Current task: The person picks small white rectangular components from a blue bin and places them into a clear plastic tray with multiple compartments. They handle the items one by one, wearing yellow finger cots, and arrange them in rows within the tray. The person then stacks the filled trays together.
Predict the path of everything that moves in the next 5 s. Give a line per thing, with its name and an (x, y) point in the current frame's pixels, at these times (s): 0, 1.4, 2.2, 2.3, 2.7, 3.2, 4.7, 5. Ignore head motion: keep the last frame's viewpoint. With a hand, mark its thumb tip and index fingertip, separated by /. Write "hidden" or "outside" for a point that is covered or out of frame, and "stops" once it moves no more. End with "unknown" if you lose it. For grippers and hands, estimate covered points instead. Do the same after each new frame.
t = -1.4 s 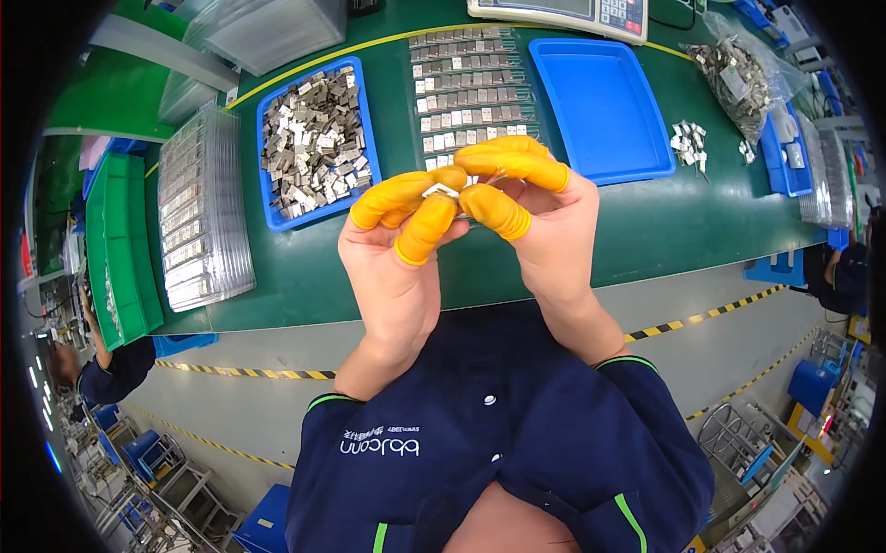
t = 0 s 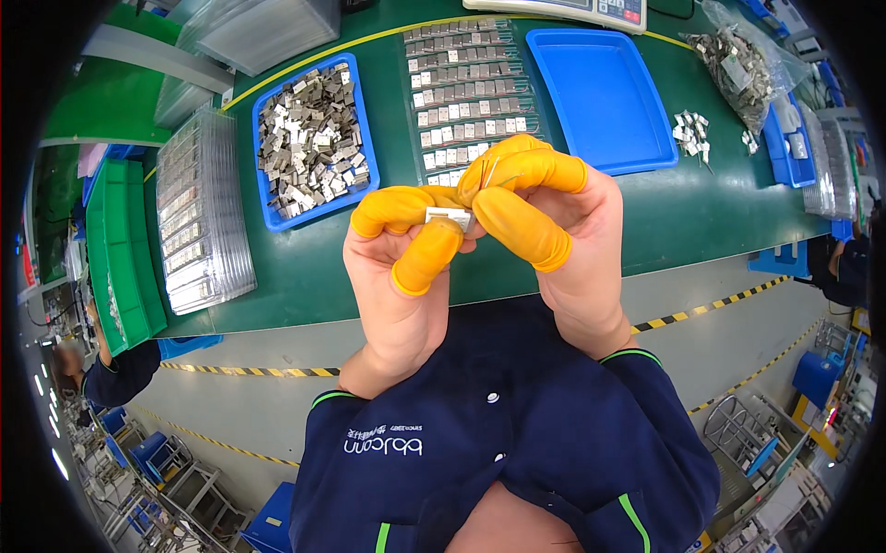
white USB connector with wire leads: (448, 217) (468, 210) (466, 216) (462, 215) (484, 172) (466, 206) (469, 227) (477, 231)
left hand: (437, 232)/(416, 199) (457, 229)/(436, 193) (450, 235)/(439, 197) (439, 230)/(441, 188) (499, 235)/(458, 152) (470, 237)/(459, 190) (483, 253)/(463, 205) (482, 258)/(459, 208)
right hand: (481, 218)/(482, 183) (491, 212)/(490, 176) (503, 209)/(491, 177) (498, 205)/(485, 173) (504, 189)/(499, 162) (490, 201)/(478, 172) (492, 209)/(476, 190) (517, 190)/(477, 176)

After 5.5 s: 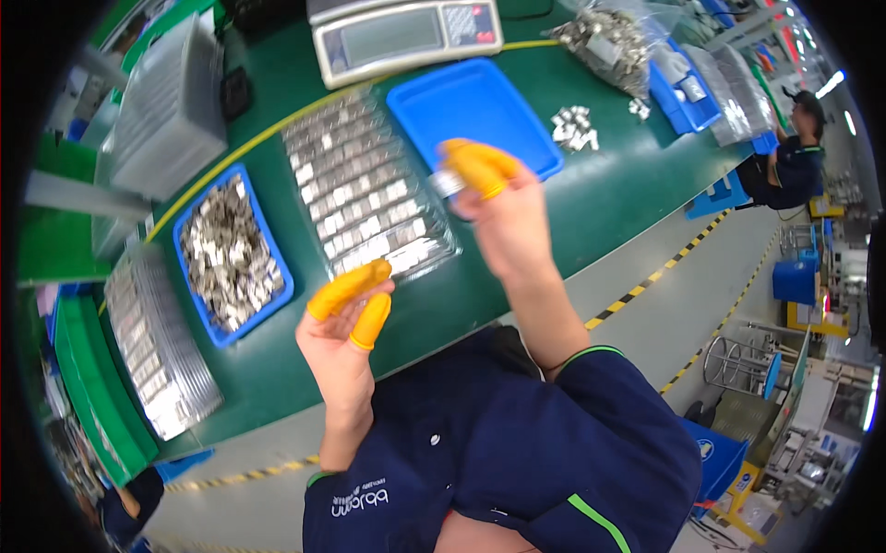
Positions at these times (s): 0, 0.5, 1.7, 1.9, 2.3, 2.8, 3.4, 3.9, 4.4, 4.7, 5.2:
white USB connector with wire leads: hidden hidden (389, 266) (379, 270) (386, 303) (396, 332) (364, 307) (334, 314) (327, 306) stops
left hand: (383, 303)/(365, 272) (435, 299)/(436, 276) (384, 292)/(367, 259) (385, 299)/(359, 263) (389, 318)/(356, 281) (380, 344)/(362, 298) (383, 319)/(342, 265) (349, 328)/(344, 300) (340, 322)/(341, 296) (343, 325)/(331, 294) (342, 325)/(331, 295)
right hand: (474, 177)/(465, 149) (612, 125)/(622, 123) (404, 260)/(399, 220) (390, 282)/(375, 244) (380, 273)/(369, 266) (375, 306)/(374, 286) (371, 277)/(367, 264) (362, 304)/(359, 282) (353, 288)/(346, 277) stops

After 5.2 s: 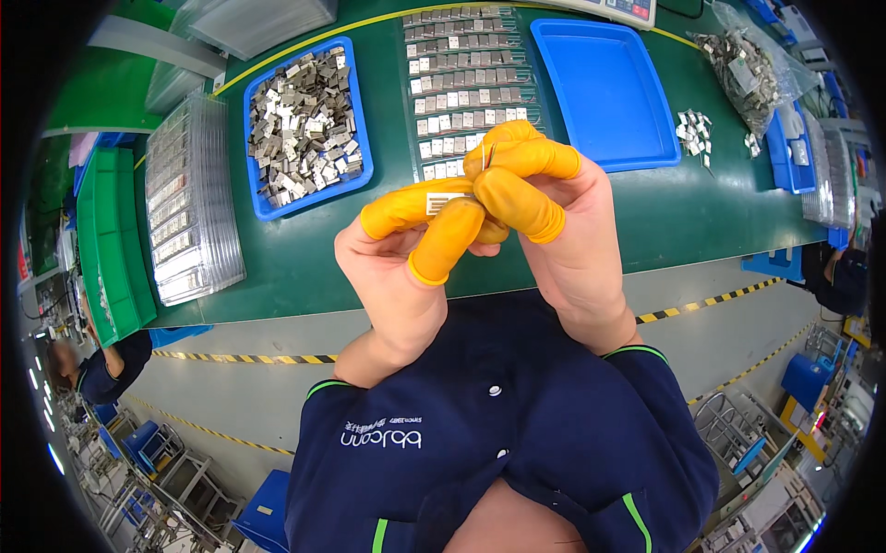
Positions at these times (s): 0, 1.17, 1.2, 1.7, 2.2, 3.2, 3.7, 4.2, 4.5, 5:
white USB connector with wire leads: (444, 203) (746, 154) (745, 152) hidden hidden hidden hidden hidden hidden hidden
white USB connector with wire leads: hidden hidden hidden (692, 123) (574, 134) (511, 227) (519, 255) (512, 251) (498, 211) (482, 202)
left hand: (460, 225)/(453, 186) (487, 228)/(485, 207) (490, 228)/(489, 207) (490, 231)/(491, 211) (527, 188)/(521, 143) (512, 272)/(501, 210) (480, 245)/(492, 211) (473, 240)/(489, 209) (443, 199)/(497, 195) (428, 182)/(504, 179)
right hand: (490, 188)/(483, 174) (741, 161)/(746, 159) (738, 158)/(744, 156) (694, 131)/(701, 126) (596, 148)/(598, 127) (527, 220)/(526, 185) (515, 215)/(508, 186) (508, 211)/(501, 183) (510, 188)/(503, 157) (504, 205)/(501, 166)

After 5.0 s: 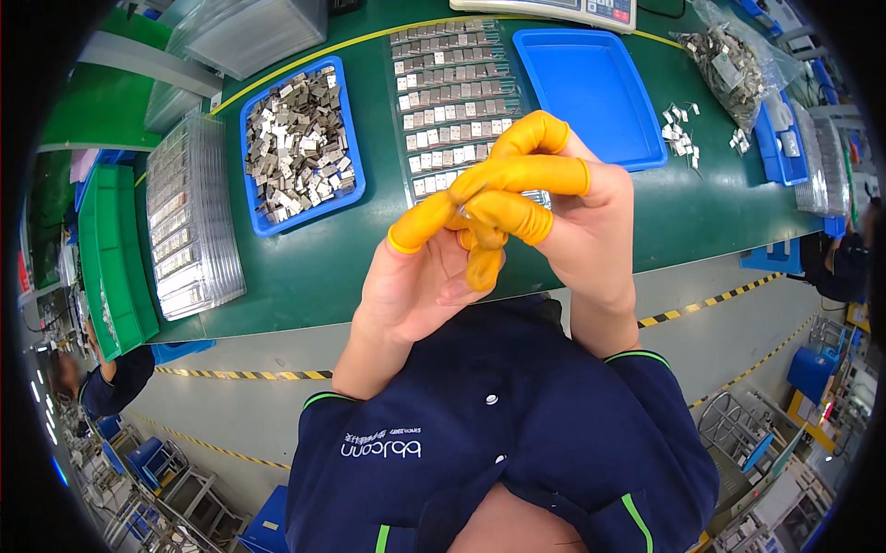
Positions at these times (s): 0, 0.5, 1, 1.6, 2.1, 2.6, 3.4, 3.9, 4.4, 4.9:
white USB connector with wire leads: (464, 212) (429, 163) (436, 182) (445, 192) (458, 198) (396, 176) (395, 186) (379, 187) (414, 282) (459, 310)
left hand: (413, 194)/(485, 189) (396, 193)/(449, 171) (429, 234)/(430, 191) (432, 245)/(439, 205) (435, 239)/(453, 208) (387, 217)/(410, 199) (381, 242)/(404, 202) (393, 229)/(379, 198) (439, 266)/(404, 256) (461, 296)/(433, 279)
right hand: (484, 212)/(479, 176) (478, 212)/(486, 136) (474, 201)/(475, 163) (497, 203)/(491, 176) (507, 203)/(501, 176) (473, 195)/(450, 144) (492, 195)/(473, 159) (450, 203)/(440, 171) (455, 262)/(443, 218) (476, 275)/(467, 235)

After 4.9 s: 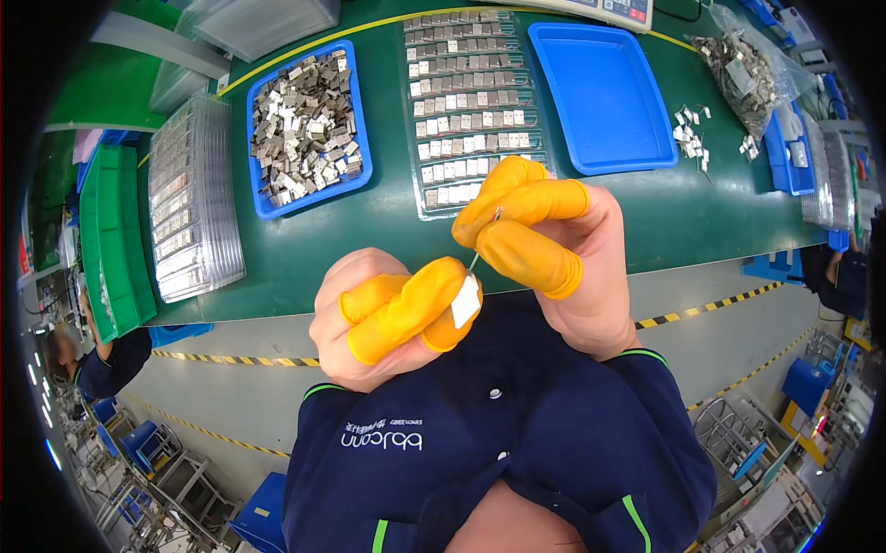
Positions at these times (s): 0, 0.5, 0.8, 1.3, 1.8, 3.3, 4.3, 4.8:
white USB connector with wire leads: (467, 300) (455, 280) hidden hidden hidden hidden hidden hidden
white USB connector with wire leads: hidden hidden hidden (688, 118) (714, 82) outside (476, 15) (569, 9)
left hand: (468, 287)/(441, 268) (463, 261)/(432, 242) (381, 213)/(353, 189) (444, 206)/(434, 183) (447, 147)/(442, 119) (440, 25)/(437, 2) (484, 49)/(463, 19) (472, 41)/(458, 3)
right hand: (488, 264)/(480, 222) (483, 244)/(474, 206) (704, 136)/(705, 132) (697, 126)/(703, 125) (712, 94)/(717, 83) (490, 17)/outside (516, 21)/(533, 7) (614, 16)/(613, 8)

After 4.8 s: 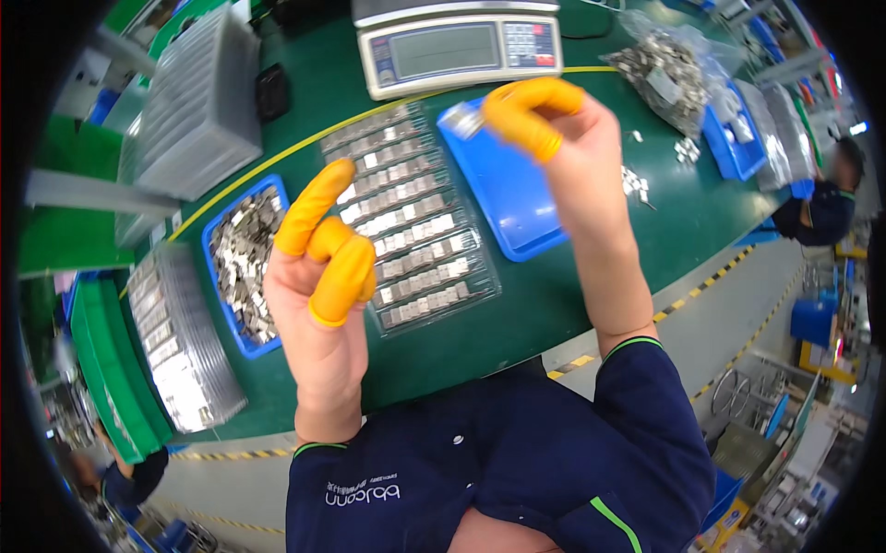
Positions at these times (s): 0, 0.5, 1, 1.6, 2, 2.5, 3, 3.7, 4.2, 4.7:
white USB connector with wire leads: hidden hidden (592, 105) (422, 204) (360, 193) (350, 210) (350, 214) (370, 243) stops
left hand: (363, 252)/(348, 176) (419, 274)/(422, 233) (423, 225)/(412, 178) (400, 211)/(385, 156) (349, 222)/(336, 169) (340, 251)/(329, 186) (337, 257)/(325, 191) (354, 281)/(344, 221) (345, 280)/(337, 226) (352, 273)/(344, 228)
right hand: (512, 116)/(511, 100) (656, 139)/(665, 135) (606, 120)/(599, 109) (406, 174)/(386, 140) (405, 195)/(384, 151) (395, 205)/(379, 181) (394, 199)/(375, 172) (399, 231)/(395, 202) (395, 227)/(392, 197) (394, 223)/(393, 200)

